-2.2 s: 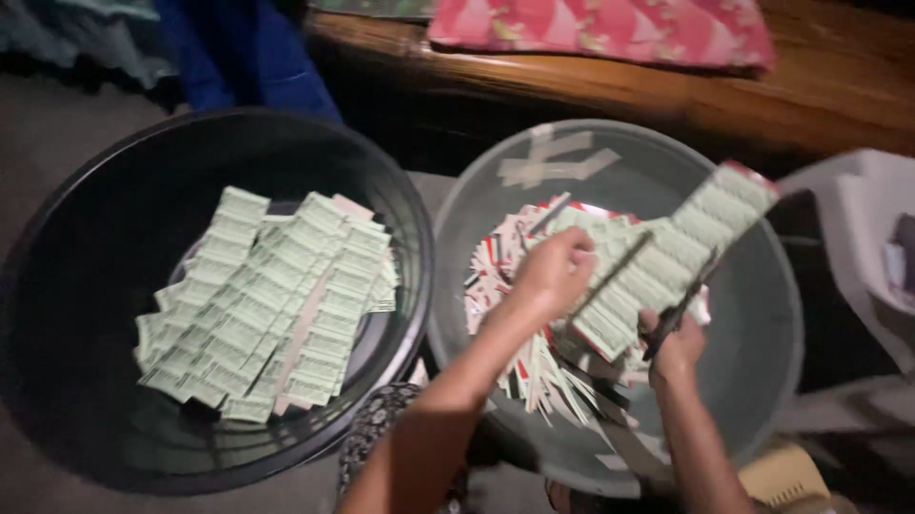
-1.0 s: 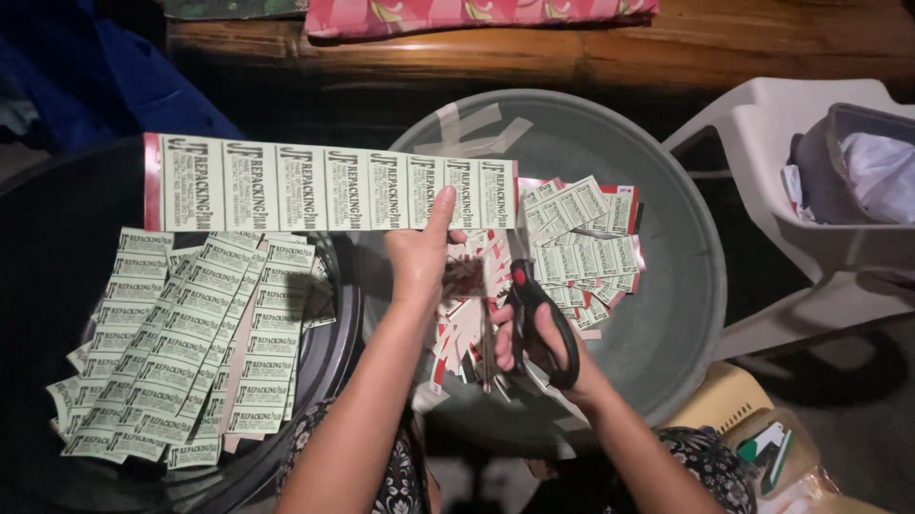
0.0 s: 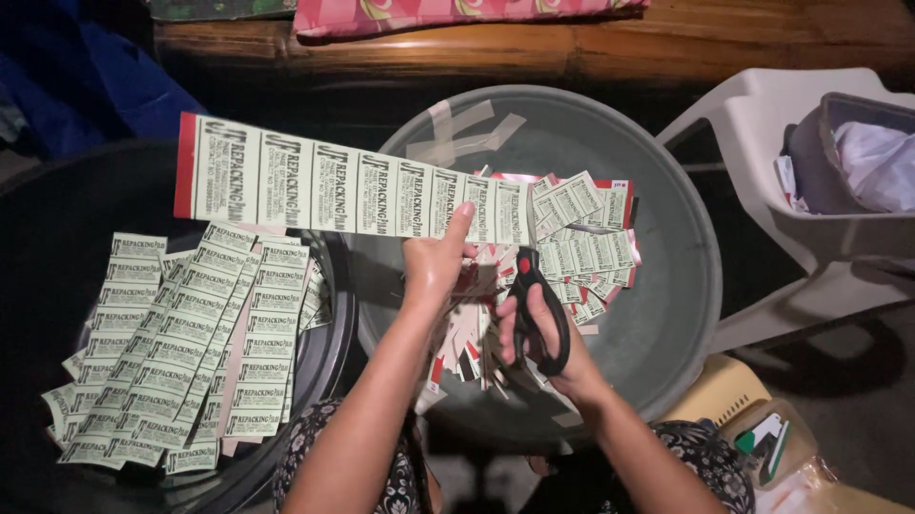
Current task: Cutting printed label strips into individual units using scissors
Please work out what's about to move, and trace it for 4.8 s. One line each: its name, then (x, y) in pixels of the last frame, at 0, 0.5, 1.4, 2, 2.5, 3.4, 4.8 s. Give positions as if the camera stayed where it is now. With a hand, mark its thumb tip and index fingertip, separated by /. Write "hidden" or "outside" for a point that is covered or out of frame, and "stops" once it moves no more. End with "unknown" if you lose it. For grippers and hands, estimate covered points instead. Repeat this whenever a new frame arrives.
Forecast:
black-handled scissors: (533, 286) (614, 243) (572, 277) (527, 292) (521, 297) (552, 275) (575, 270)
green printed label strip: (357, 190) (471, 213) (403, 207) (328, 197) (336, 196) (363, 185) (173, 344)
left hand: (468, 213)/(471, 255) (530, 287)/(509, 277) (523, 227)/(485, 231) (463, 213)/(459, 250) (466, 211)/(459, 245) (479, 224)/(470, 239) (464, 209)/(465, 195)
right hand: (536, 284)/(498, 311) (583, 242)/(576, 254) (560, 274)/(525, 285) (531, 296)/(493, 311) (516, 301)/(493, 328) (546, 271)/(519, 298) (550, 269)/(561, 272)

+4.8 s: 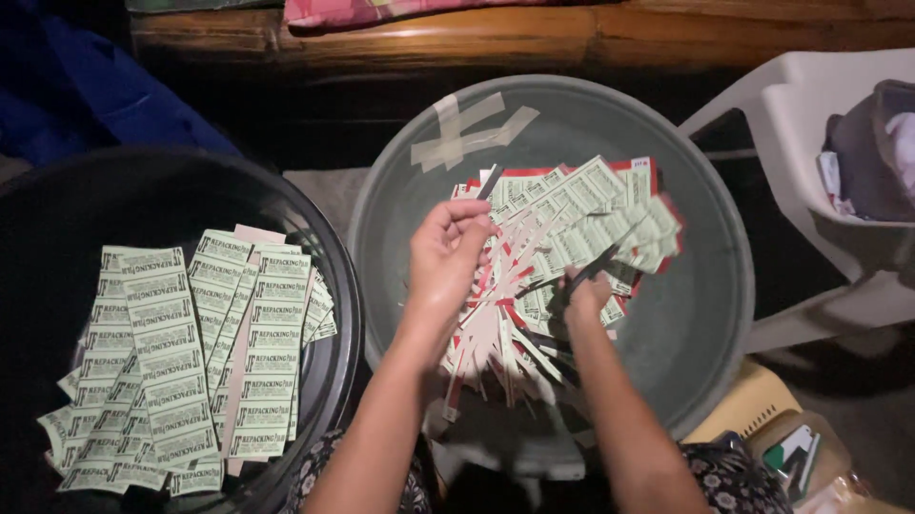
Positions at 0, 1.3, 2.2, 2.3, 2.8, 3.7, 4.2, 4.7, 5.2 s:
black-handled scissors: (592, 268) (656, 268) (644, 254) (642, 254) (641, 268) (552, 316) (546, 316) (559, 312) (674, 258)
green printed label strip: hidden hidden (485, 314) (482, 315) (487, 200) (326, 243) (327, 235) (371, 211) (493, 207)
green printed label strip: hidden (661, 269) (612, 326) stops
bunch of red-edged label strips: (600, 246) (582, 290) (573, 330) stops
left hand: (483, 222)/(483, 206) (524, 314)/(514, 284) (464, 298)/(466, 295) (464, 282)/(463, 280) (516, 240)/(503, 251) (499, 231)/(511, 280) (498, 231)/(504, 277) (522, 247)/(520, 293) (545, 332)/(539, 307)
right hand: (565, 268)/(576, 270) (630, 271)/(642, 275) (629, 255)/(605, 271) (625, 256)/(604, 270) (586, 285)/(592, 269) (567, 328)/(517, 338) (547, 322)/(517, 347) (562, 305)/(527, 333) (636, 250)/(614, 268)

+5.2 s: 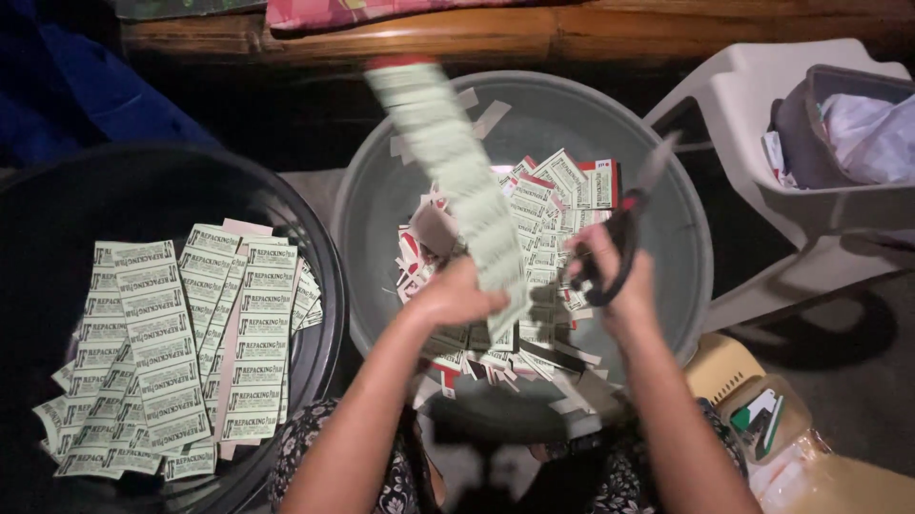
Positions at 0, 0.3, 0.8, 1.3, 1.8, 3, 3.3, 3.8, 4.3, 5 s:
black-handled scissors: (623, 226) (693, 215) (606, 269) (512, 291) (515, 284) (534, 279) (523, 294) (480, 325) (601, 245) (574, 261)
green printed label strip: (457, 186) (576, 290) (455, 292) (307, 195) (325, 187) (369, 176) (211, 255) (146, 381) stops
green printed label strip: (526, 236) (526, 236) (526, 236) (526, 236) (526, 236) (526, 236) (526, 236) (526, 236) (497, 203) (299, 194)
left hand: (509, 299)/(506, 280) (508, 378)/(524, 350) (531, 248)/(532, 242) (430, 192)/(443, 231) (448, 205)/(455, 240) (470, 223)/(463, 233) (274, 176)/(293, 194) (359, 179)/(352, 170) (475, 240)/(468, 239) (451, 202)/(450, 244)
right hand: (588, 220)/(572, 240) (624, 216)/(643, 216) (551, 295)/(562, 253) (519, 295)/(479, 308) (518, 290)/(484, 312) (525, 268)/(506, 304) (487, 299)/(504, 309) (460, 352)/(470, 344) (593, 279)/(608, 254) (557, 266)/(540, 270)

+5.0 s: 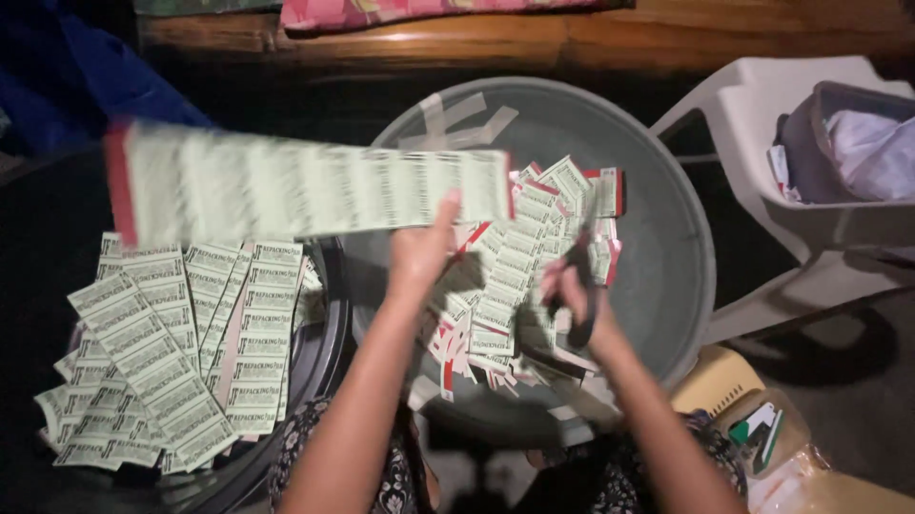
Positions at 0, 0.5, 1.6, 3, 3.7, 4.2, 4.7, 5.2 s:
black-handled scissors: (579, 264) (531, 283) (540, 280) (549, 275) (523, 286) (521, 288) (518, 287) (535, 287)
green printed label strip: (315, 186) (324, 195) (370, 181) (341, 197) (331, 188) (329, 186) (329, 186) (378, 178)
left hand: (459, 202)/(456, 243) (464, 199)/(464, 244) (495, 225)/(472, 230) (485, 204)/(455, 204) (468, 205)/(462, 246) (466, 207)/(463, 243) (472, 203)/(452, 241) (492, 243)/(456, 236)
right hand: (562, 269)/(545, 272) (539, 294)/(496, 304) (539, 267)/(509, 301) (566, 269)/(508, 287) (529, 297)/(489, 312) (530, 295)/(488, 310) (516, 292)/(495, 327) (538, 274)/(505, 309)

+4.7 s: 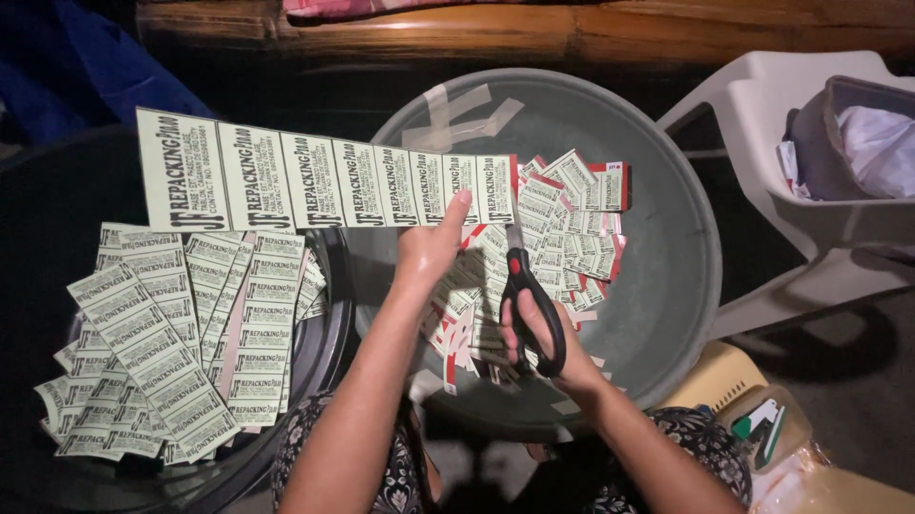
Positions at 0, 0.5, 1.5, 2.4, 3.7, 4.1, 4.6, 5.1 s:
black-handled scissors: (522, 286) (539, 285) (543, 299) (598, 269) (538, 285) (536, 286) (539, 281) (596, 261)
green printed label strip: (332, 181) (380, 173) (266, 323) stops
green printed label strip: hidden hidden (520, 246) (532, 242) (336, 192) (341, 191) (359, 181) (453, 192)
left hand: (477, 199)/(456, 238) (496, 240)/(459, 233) (377, 167)/(368, 159) (515, 249)/(490, 251) (476, 206)/(477, 238) (477, 208)/(475, 243) (489, 222)/(477, 255) (519, 289)/(504, 268)
right hand: (520, 290)/(498, 325) (543, 273)/(509, 308) (509, 317)/(532, 321) (537, 301)/(558, 285) (550, 303)/(507, 299) (537, 299)/(511, 318) (538, 289)/(514, 316) (573, 261)/(559, 288)

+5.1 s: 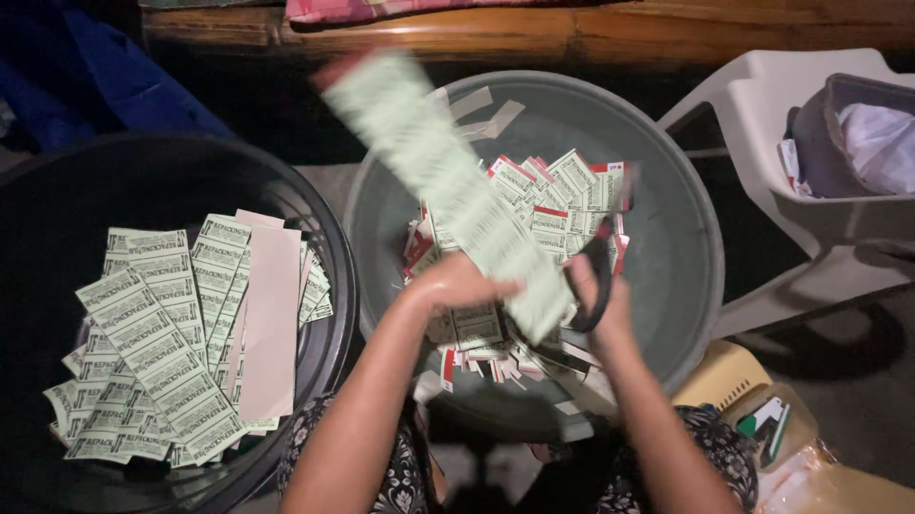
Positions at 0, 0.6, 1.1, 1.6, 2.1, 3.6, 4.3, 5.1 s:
black-handled scissors: (598, 260) (661, 272) (580, 302) (526, 287) (528, 286) (546, 282) (561, 271) (542, 280)
green printed label strip: (455, 193) (556, 261) (464, 237) (340, 191) (349, 189) (403, 184) (254, 212) (229, 305)
green printed label strip: (465, 282) (465, 282) (465, 282) (465, 282) (465, 282) (465, 282) (465, 282) (467, 262)
left hand: (521, 288)/(506, 268) (519, 227)/(537, 258) (553, 249)/(543, 262) (459, 188)/(459, 239) (462, 191)/(464, 245) (486, 235)/(455, 229) (348, 163)/(343, 166) (408, 176)/(400, 164)
right hand: (574, 260)/(561, 288) (626, 252)/(634, 269) (551, 285)/(540, 293) (537, 299)/(496, 304) (533, 297)/(502, 318) (557, 279)/(510, 302) (525, 280)/(528, 290) (540, 315)/(551, 305)

